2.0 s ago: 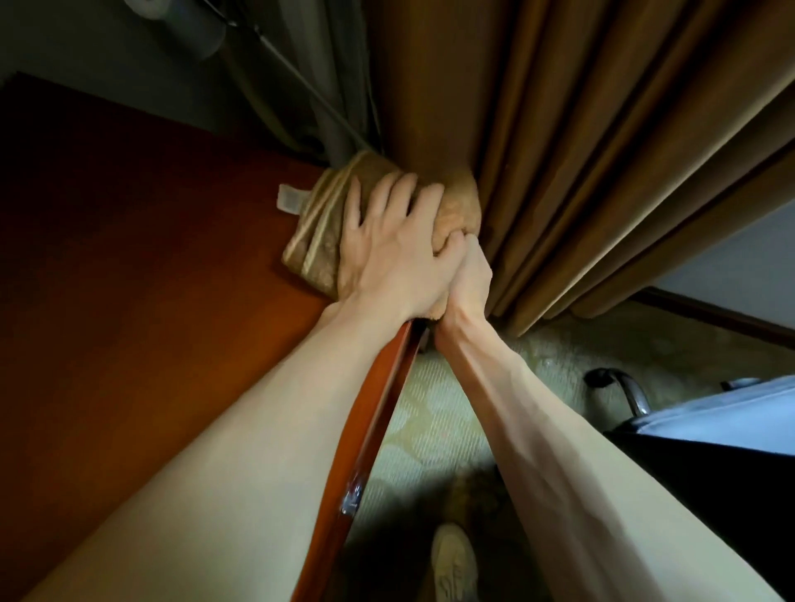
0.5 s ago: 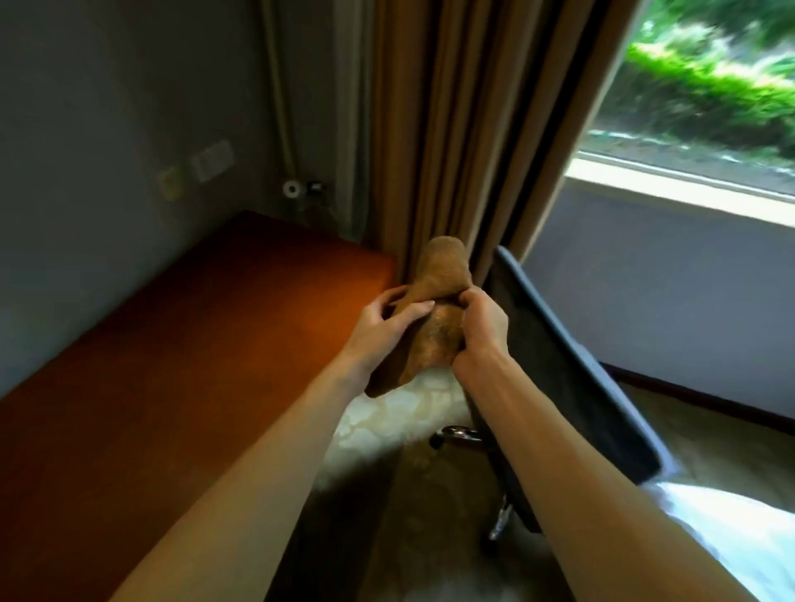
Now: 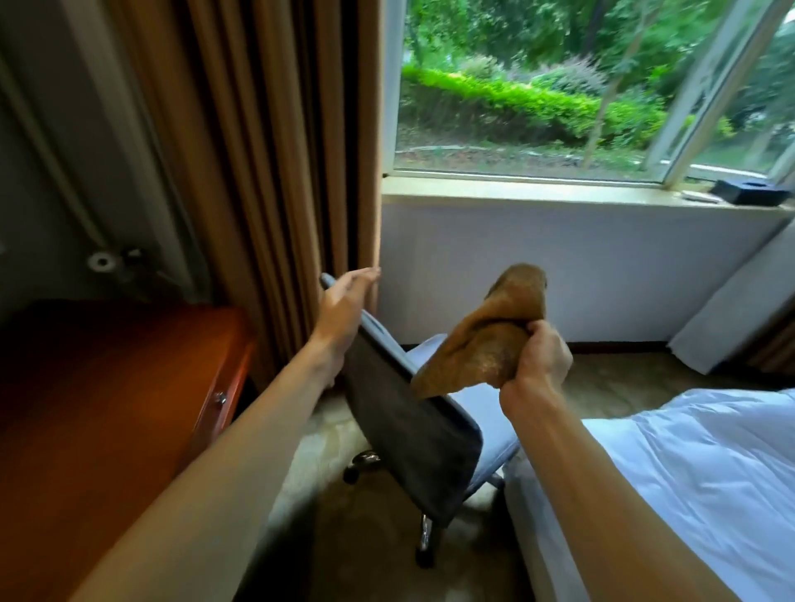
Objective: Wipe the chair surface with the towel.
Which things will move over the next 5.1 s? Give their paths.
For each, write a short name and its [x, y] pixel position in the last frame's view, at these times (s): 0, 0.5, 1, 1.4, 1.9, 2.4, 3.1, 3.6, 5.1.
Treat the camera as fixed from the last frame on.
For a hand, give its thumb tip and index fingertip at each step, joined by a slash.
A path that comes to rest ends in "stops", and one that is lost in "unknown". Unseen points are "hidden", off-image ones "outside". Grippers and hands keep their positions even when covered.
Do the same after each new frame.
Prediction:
brown towel: [491, 338] [463, 322] [398, 289] [392, 271] [424, 275] [402, 253] [385, 273] [335, 249] [223, 275]
black leather swivel chair: [416, 422] [385, 381] [386, 341] [397, 308] [382, 256] [377, 220] [362, 208] [343, 206] [273, 277]
left hand: [374, 272]/[381, 271] [340, 261]/[343, 260] [359, 252]/[368, 255] [379, 235]/[386, 239] [403, 227]/[409, 237] [409, 223]/[411, 235] [367, 220]/[372, 239] [336, 221]/[357, 220] [342, 268]/[370, 284]
right hand: [525, 326]/[518, 313] [492, 310]/[486, 297] [417, 289]/[417, 289] [410, 267]/[400, 267] [449, 263]/[440, 274] [370, 249]/[406, 268] [357, 282]/[371, 275] [313, 251]/[325, 246] [219, 269]/[222, 286]

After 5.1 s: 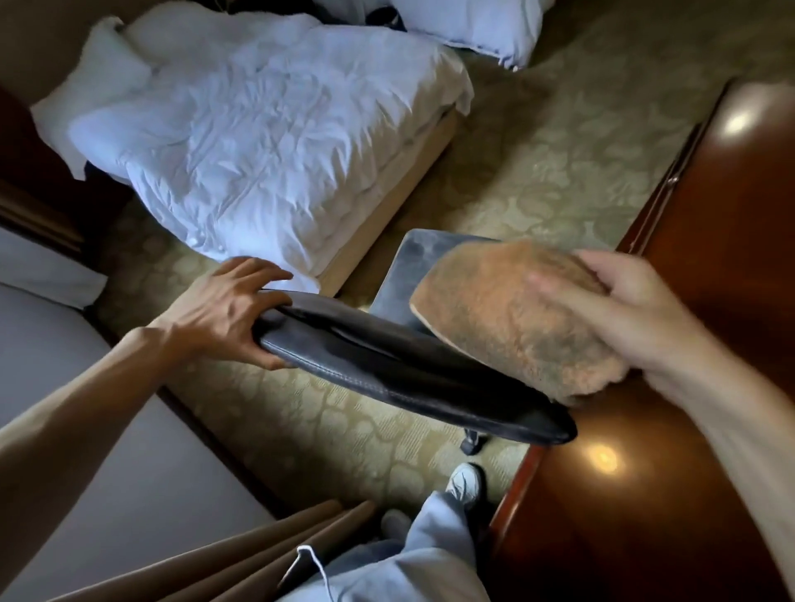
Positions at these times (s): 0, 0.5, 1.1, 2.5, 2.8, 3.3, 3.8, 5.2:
brown towel: [515, 317] [479, 379] [401, 354] [263, 323] [238, 290] [237, 269] [226, 246] [227, 238]
black leather swivel chair: [416, 354] [409, 348] [394, 335] [368, 309] [360, 303] [388, 309] [376, 328] [376, 328]
left hand: [289, 359]/[282, 306] [278, 343]/[271, 280] [278, 345]/[283, 296] [217, 180]/[261, 204] [210, 168]/[258, 198] [187, 189]/[250, 207] [194, 194]/[244, 209] [166, 182]/[220, 184]
right hand: [523, 276]/[525, 287] [476, 426]/[476, 379] [362, 357]/[373, 348] [226, 372]/[273, 292] [213, 330]/[218, 255] [205, 286]/[204, 224] [216, 238]/[242, 192] [210, 209]/[209, 206]

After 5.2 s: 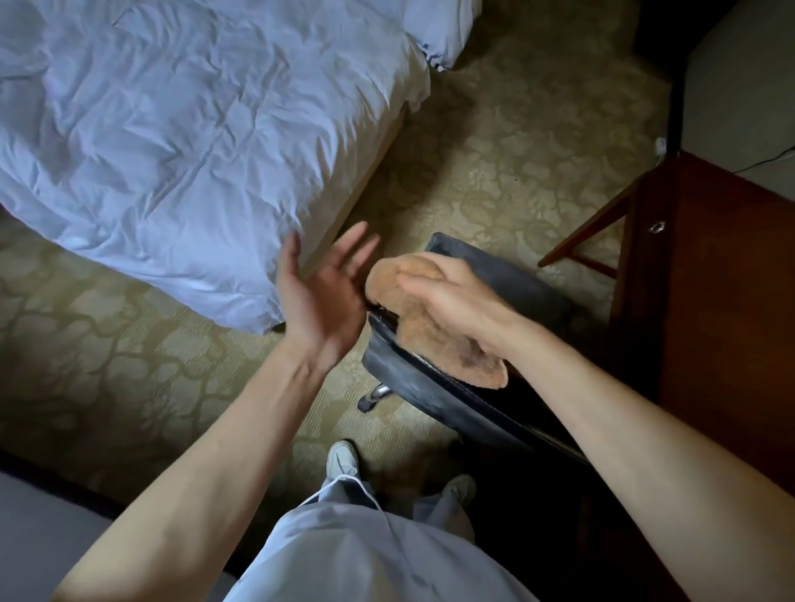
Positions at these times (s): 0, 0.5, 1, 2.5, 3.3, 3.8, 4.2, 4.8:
brown towel: [432, 320] [504, 346] [508, 301] [402, 344] [429, 352] [404, 278] [418, 396] [374, 308]
black leather swivel chair: [472, 379] [482, 384] [461, 375] [458, 333] [461, 340] [448, 359] [450, 358] [461, 364]
left hand: [309, 229]/[376, 232] [439, 275]/[447, 274] [436, 254]/[446, 255] [390, 189]/[395, 193] [383, 186]/[390, 198] [337, 198]/[403, 244] [350, 167]/[400, 223] [337, 170]/[402, 239]
right hand: [394, 277]/[386, 270] [486, 306]/[479, 287] [525, 264]/[543, 246] [384, 328]/[402, 325] [412, 316]/[427, 302] [361, 246]/[373, 228] [403, 333]/[435, 380] [350, 265]/[347, 238]

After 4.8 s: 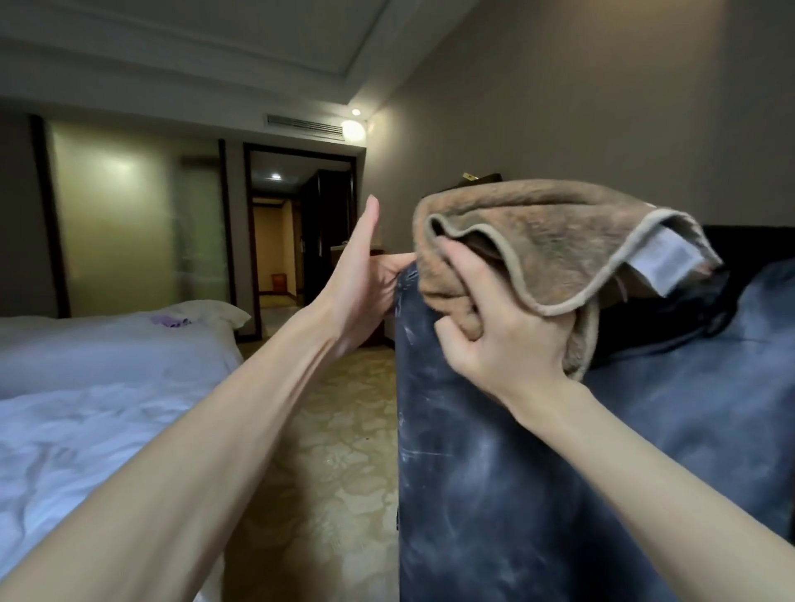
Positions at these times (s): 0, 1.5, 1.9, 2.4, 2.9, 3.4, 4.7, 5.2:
brown towel: [547, 261] [427, 339] [425, 383] [460, 288] [438, 399] [419, 461] [434, 566] [442, 338]
black leather swivel chair: [596, 441] [578, 442] [575, 447] [572, 453] [579, 451] [576, 447] [569, 435] [576, 452]
left hand: [385, 203]/[461, 272] [296, 283]/[396, 303] [321, 295]/[399, 321] [320, 300]/[399, 319] [307, 308]/[405, 327] [330, 309]/[410, 333] [333, 352]/[407, 372] [376, 366]/[399, 366]
right hand: [457, 299]/[452, 231] [391, 419]/[398, 405] [413, 401]/[402, 363] [414, 352]/[413, 271] [406, 444]/[406, 403] [403, 509]/[402, 464] outside/[422, 565] [425, 340]/[435, 311]

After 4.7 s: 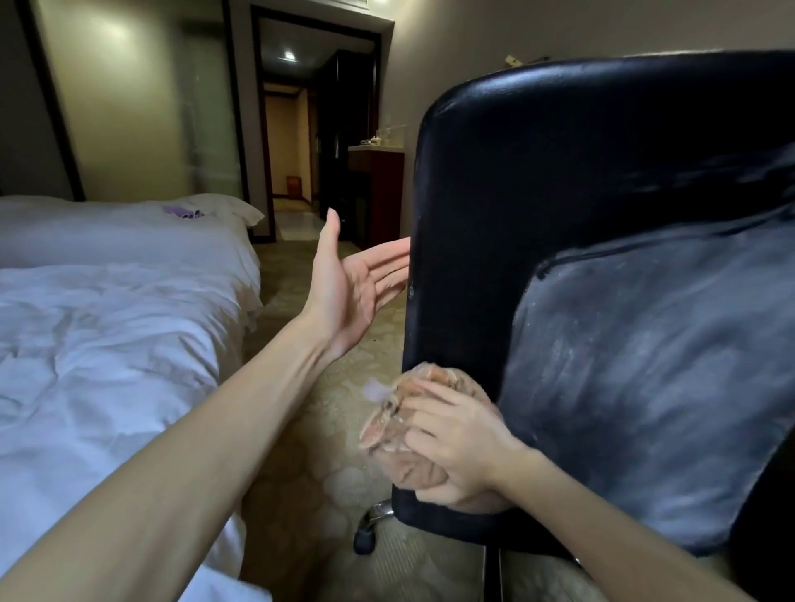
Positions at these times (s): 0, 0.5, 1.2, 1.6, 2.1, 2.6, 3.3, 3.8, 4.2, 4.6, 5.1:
brown towel: [429, 434] [468, 176] [467, 391] [448, 343] [524, 136] [464, 406] [509, 147] [473, 374] [467, 429] [550, 267] [672, 179]
black leather swivel chair: [590, 323] [599, 340] [614, 335] [598, 331] [576, 335] [570, 316] [574, 343] [576, 320] [571, 326] [599, 345] [588, 340]
left hand: [339, 215]/[420, 249] [386, 234]/[412, 238] [419, 228]/[421, 232] [391, 225]/[396, 270] [360, 221]/[382, 246] [352, 222]/[377, 247] [357, 250]/[378, 261] [369, 257]/[377, 274] [383, 267]/[374, 273] [450, 232]/[430, 179] [567, 162]/[594, 56]
right hand: [411, 475]/[417, 433] [447, 174]/[463, 141] [465, 413]/[444, 385] [458, 344]/[450, 338] [497, 174]/[492, 132] [464, 430]/[442, 416] [490, 155]/[488, 120] [454, 387]/[445, 373] [455, 437]/[440, 431] [529, 260]/[522, 271] [647, 202]/[644, 171]

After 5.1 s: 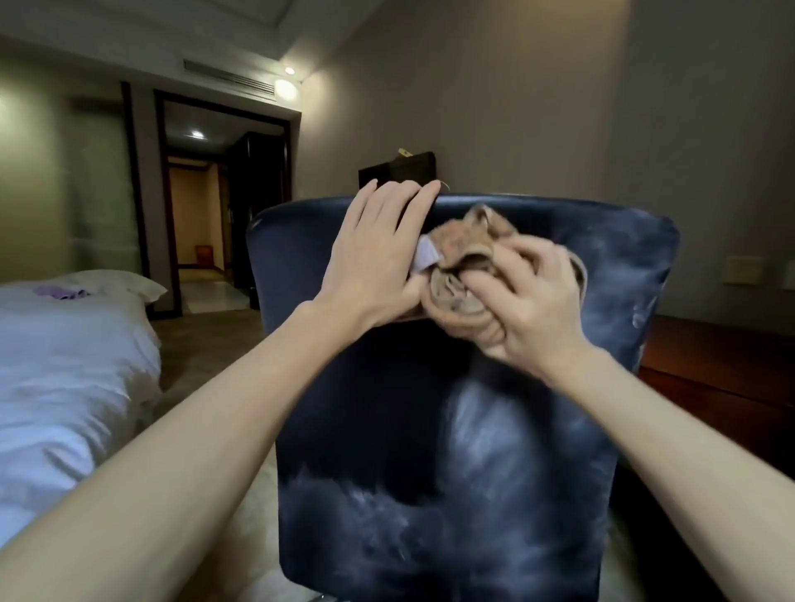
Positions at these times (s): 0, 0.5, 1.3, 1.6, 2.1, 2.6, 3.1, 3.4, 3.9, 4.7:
brown towel: [487, 276] [477, 294] [437, 243] [415, 360] [400, 421] [422, 366] [409, 493] [451, 297] [457, 460] [520, 276]
black leather swivel chair: [450, 403] [441, 408] [425, 404] [424, 409] [427, 410] [428, 406] [431, 404] [425, 406] [417, 404] [415, 411]
left hand: [417, 263]/[423, 191] [399, 242]/[410, 195] [369, 205]/[379, 199] [377, 209]/[371, 197] [385, 244]/[366, 195] [369, 234]/[363, 193] [370, 240]/[363, 195] [371, 238]/[360, 193] [377, 246]/[361, 193] [394, 227]/[368, 191]
right hand: [473, 293]/[470, 269] [454, 296]/[465, 278] [417, 233]/[415, 213] [393, 375]/[392, 352] [406, 441]/[383, 425] [406, 367]/[406, 361] [410, 512]/[395, 499] [429, 293]/[425, 286] [437, 457]/[433, 464] [519, 295]/[512, 265]

